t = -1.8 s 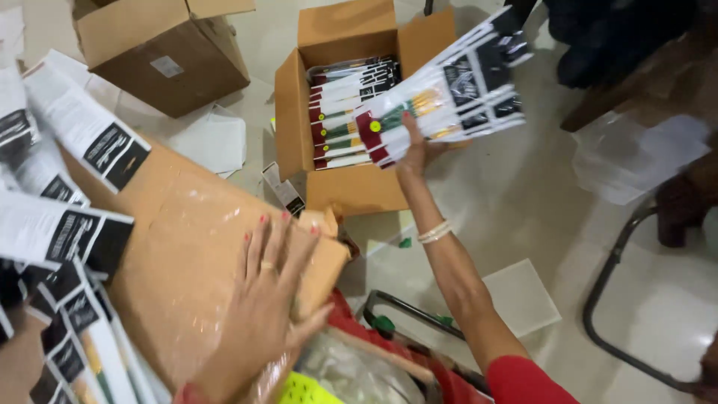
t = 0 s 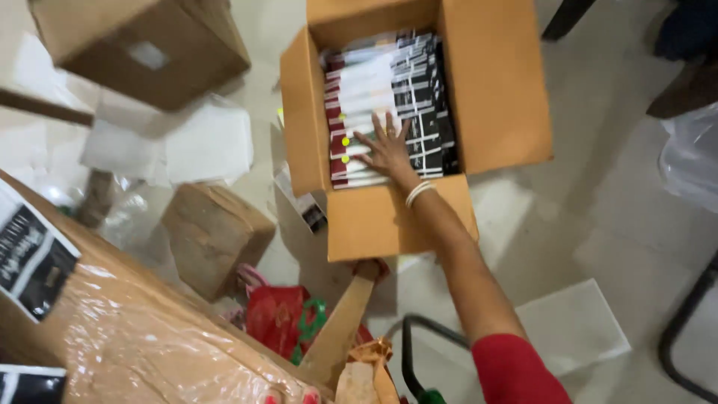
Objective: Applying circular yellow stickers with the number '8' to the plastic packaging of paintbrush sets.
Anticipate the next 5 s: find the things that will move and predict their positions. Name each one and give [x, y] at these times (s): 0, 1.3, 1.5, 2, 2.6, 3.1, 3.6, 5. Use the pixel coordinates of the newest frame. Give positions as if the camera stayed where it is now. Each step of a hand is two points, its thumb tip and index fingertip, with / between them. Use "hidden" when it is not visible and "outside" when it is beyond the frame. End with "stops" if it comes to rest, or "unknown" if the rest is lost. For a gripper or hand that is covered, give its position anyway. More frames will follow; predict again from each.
bundle of paintbrush packets: [387, 140] outside outside outside outside outside outside hidden
left hand: [328, 390]/[338, 366] outside outside outside outside outside outside outside
right hand: [351, 154]/[351, 126] outside outside outside/[136, 401] outside outside outside outside

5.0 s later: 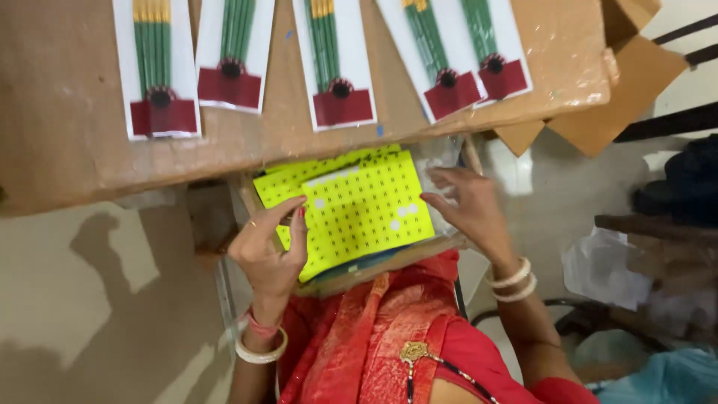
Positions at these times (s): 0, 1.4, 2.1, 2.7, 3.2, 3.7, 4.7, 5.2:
yellow sticker sheet: [361, 215] [417, 263] [414, 279] [426, 267] [421, 262] [422, 261] [420, 263] [425, 267]
round yellow number 8 sticker: hidden hidden [404, 237] [483, 90] [474, 96] [470, 99] [463, 99] [471, 92]
left hand: [299, 208]/[297, 196] [395, 227]/[393, 218] [397, 239]/[398, 229] [408, 231]/[406, 224] [402, 229]/[400, 227] [403, 227]/[401, 226] [399, 230]/[397, 228] [406, 232]/[403, 225]
right hand: [426, 193]/[432, 173] [455, 209]/[472, 174] [412, 233]/[410, 229] [488, 81]/[477, 73] [475, 92]/[464, 88] [470, 95]/[465, 90] [465, 98]/[464, 90] [452, 123]/[450, 104]

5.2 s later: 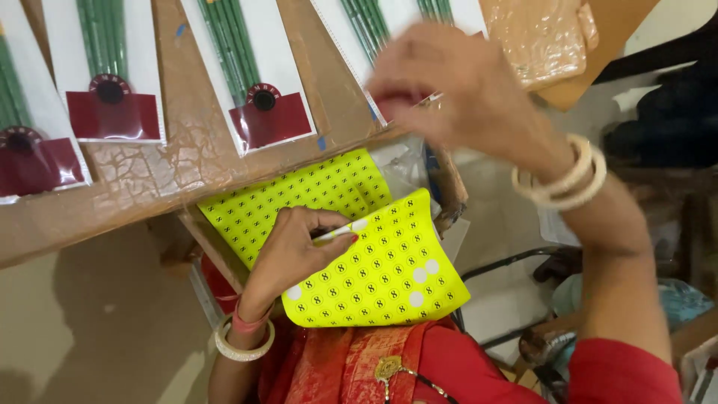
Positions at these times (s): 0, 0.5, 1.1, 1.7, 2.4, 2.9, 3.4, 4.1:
round yellow number 8 sticker: hidden [379, 217] [475, 48] [458, 62] [455, 61] [456, 54] [454, 40] [464, 15]
right hand: [387, 113]/[380, 91] [394, 220]/[390, 212] [481, 38]/[473, 28] [462, 49]/[456, 51] [458, 50]/[453, 47] [455, 49]/[454, 39] [450, 37]/[465, 6] [403, 214]/[402, 205]

